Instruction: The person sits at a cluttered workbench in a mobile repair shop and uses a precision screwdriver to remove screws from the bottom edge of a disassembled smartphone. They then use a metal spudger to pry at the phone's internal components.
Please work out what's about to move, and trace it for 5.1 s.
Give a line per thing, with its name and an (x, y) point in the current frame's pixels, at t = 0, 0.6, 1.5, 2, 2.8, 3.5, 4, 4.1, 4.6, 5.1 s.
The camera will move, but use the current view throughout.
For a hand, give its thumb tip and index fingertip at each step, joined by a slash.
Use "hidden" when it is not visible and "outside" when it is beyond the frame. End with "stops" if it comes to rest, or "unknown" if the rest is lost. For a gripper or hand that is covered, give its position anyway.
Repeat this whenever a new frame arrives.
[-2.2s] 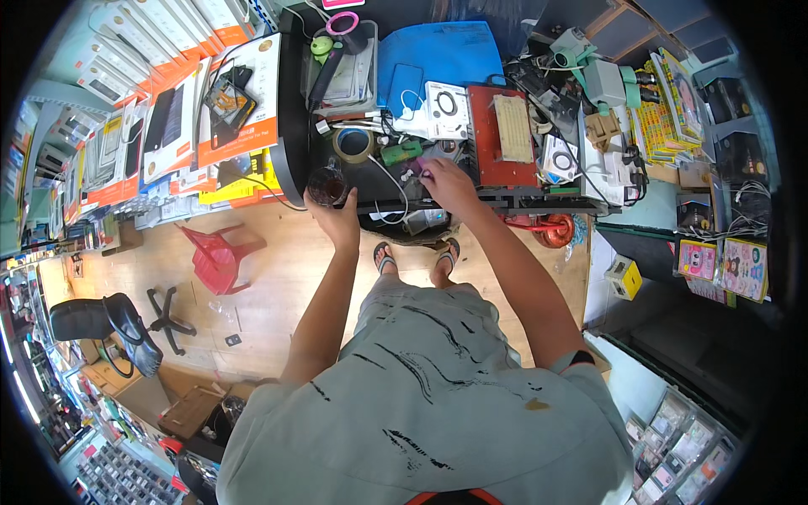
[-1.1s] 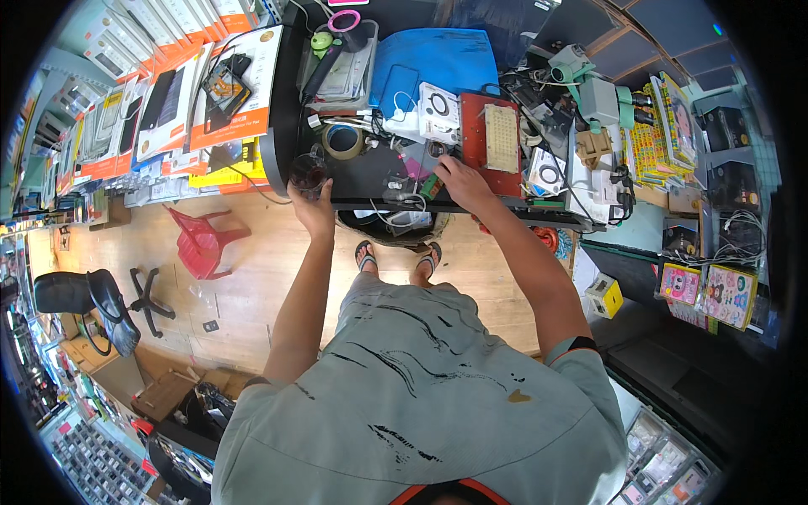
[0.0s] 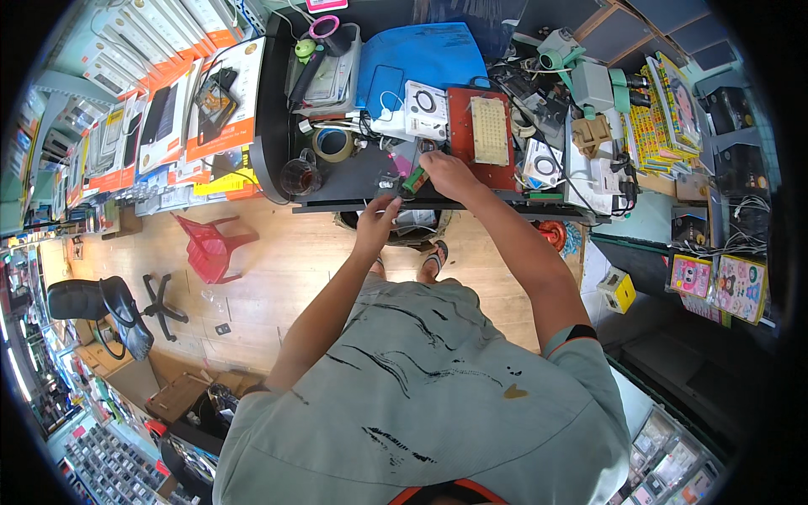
small green case: (414, 179) (413, 184) (425, 161) (419, 181) (422, 170) hidden hidden hidden hidden hidden
left hand: (396, 201)/(394, 199) (406, 199)/(404, 199) (406, 173)/(415, 171) (390, 219)/(391, 221) outside (227, 379)/(223, 365) (212, 362)/(212, 359) (196, 367)/(197, 365) (188, 385)/(194, 385) (170, 384)/(177, 385)
right hand: (434, 170)/(428, 164) (425, 173)/(423, 168) (433, 164)/(441, 150) (428, 165)/(426, 161) (440, 164)/(424, 153) (322, 280)/(331, 274) (199, 273)/(204, 265) (175, 297)/(178, 288) (151, 326)/(153, 316) (143, 346)/(147, 337)

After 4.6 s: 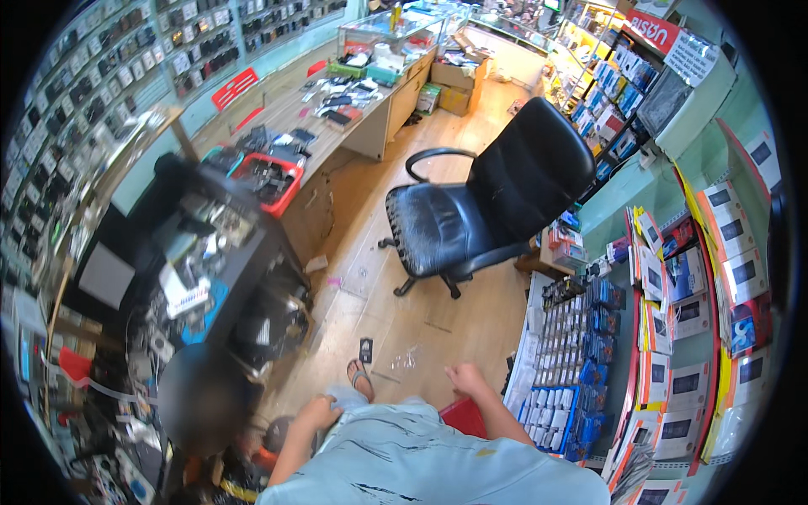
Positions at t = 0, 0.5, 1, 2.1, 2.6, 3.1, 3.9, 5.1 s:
left hand: (341, 410)/(333, 401) (342, 308)/(334, 302) (343, 254)/(337, 261) (358, 221)/(331, 222) (363, 212)/(340, 215) (379, 191)/(355, 187) (355, 130)/(344, 125) (333, 123)/(322, 125)
right hand: (443, 370)/(451, 375) (415, 286)/(422, 292) (383, 223)/(392, 227) (380, 196)/(366, 179) (396, 172)/(390, 164) (363, 77)/(366, 78) (344, 80)/(343, 81) (334, 114)/(331, 115)

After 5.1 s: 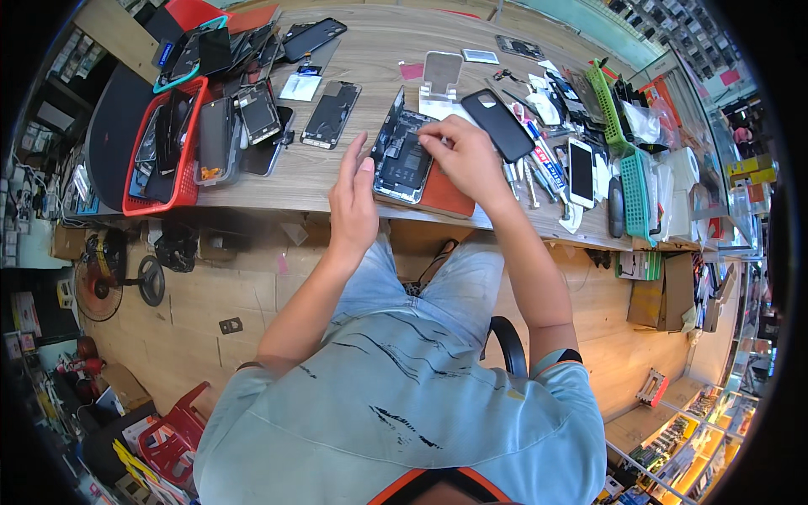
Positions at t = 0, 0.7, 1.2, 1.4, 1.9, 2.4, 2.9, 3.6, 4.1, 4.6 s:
smartphone display panel: (385, 136) (378, 131) (368, 125) (366, 122) (340, 125) (340, 128) (325, 143) (334, 146) stops
black pen-shaped electric precision tool: hidden hidden hidden hidden hidden hidden (639, 109) (438, 218) stops
left hand: (363, 161)/(361, 134) (366, 156)/(366, 137) (353, 150)/(347, 134) (354, 151)/(349, 132) (321, 142)/(326, 135) (326, 142)/(314, 128) (319, 162)/(291, 132) (417, 203)/(428, 184) (440, 213)/(446, 199) (437, 204)/(439, 196)
right hand: (426, 139)/(425, 135) (404, 150)/(405, 147) (381, 138)/(384, 132) (385, 130)/(389, 125) (417, 133)/(424, 132) (616, 115)/(622, 119) (641, 118)/(642, 123) (475, 258)/(480, 232) (483, 262)/(469, 240) (485, 258)/(461, 237)

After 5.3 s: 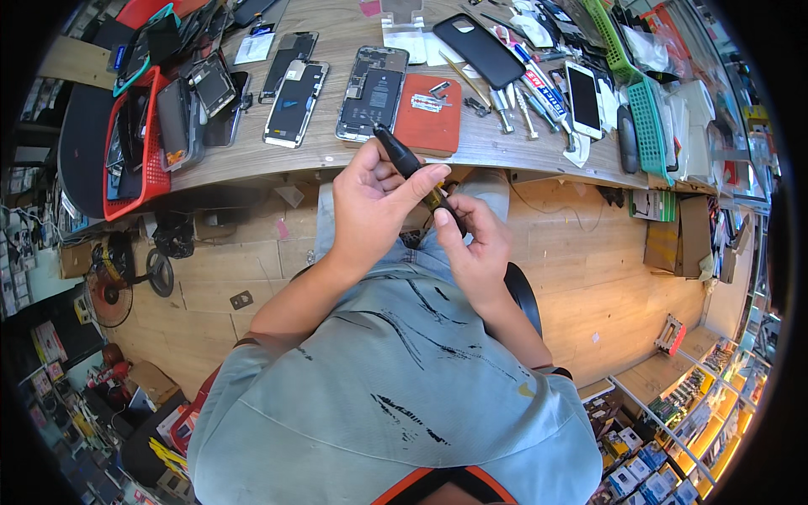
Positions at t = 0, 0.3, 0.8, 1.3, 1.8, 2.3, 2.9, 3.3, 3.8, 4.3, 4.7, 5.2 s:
opened smartphone body with battery: (372, 93) (372, 93) (372, 93) (372, 93) (372, 93) (372, 93) (379, 98) (373, 97) (361, 84) (356, 92) (341, 90) (343, 90)
black pen-shaped electric precision tool: (419, 178) (414, 177) (407, 170) (403, 167) (416, 174) (491, 231) (512, 190) (505, 158) (481, 150) (467, 146) (467, 153) (465, 157)
left hand: (434, 171)/(417, 155) (425, 155)/(413, 146) (403, 138)/(400, 136) (404, 140)/(396, 134) (417, 147)/(410, 136) (459, 219)/(468, 205) (377, 92)/(347, 80) (377, 85)/(356, 65) (363, 74)/(337, 49) (340, 61)/(355, 48) (316, 75)/(350, 55) (307, 94)/(336, 61)
right hand: (437, 215)/(444, 205) (451, 222)/(444, 199) (454, 232)/(447, 189) (453, 222)/(447, 187) (462, 247)/(467, 187) (497, 259)/(508, 201) (512, 200)/(514, 166) (498, 169)/(504, 138) (451, 165)/(474, 131) (438, 164)/(461, 129) (431, 170)/(453, 131) (430, 170)/(449, 135)

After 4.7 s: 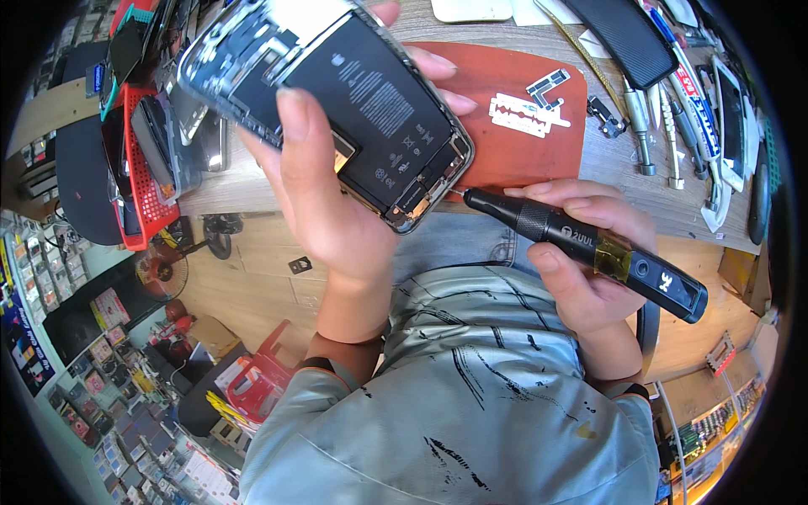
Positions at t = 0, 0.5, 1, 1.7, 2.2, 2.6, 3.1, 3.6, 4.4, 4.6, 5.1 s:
black pen-shaped electric precision tool: (586, 247) (580, 253) (578, 253) (575, 253) (573, 255) (572, 256) (571, 257) (572, 255) (570, 257) stops
left hand: (251, 107)/(349, 17) (233, 171)/(318, 38) (225, 178)/(321, 37) (232, 174)/(321, 40) (235, 169)/(320, 38) (238, 169)/(318, 38) (246, 162)/(313, 41) stops
right hand: (516, 254)/(571, 200) (514, 253)/(561, 207) (509, 253)/(556, 204) (505, 258)/(550, 207) (506, 260)/(549, 210) (504, 261)/(549, 210) (504, 261)/(546, 210) (504, 259)/(546, 209) (501, 261)/(545, 211) stops

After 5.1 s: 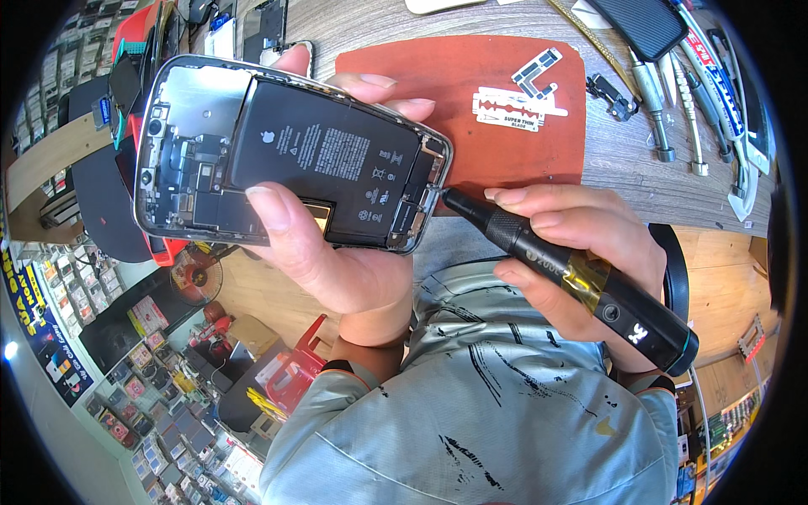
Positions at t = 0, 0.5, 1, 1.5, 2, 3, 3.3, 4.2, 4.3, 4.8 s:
black pen-shaped electric precision tool: (569, 269) (568, 274) (567, 278) stops

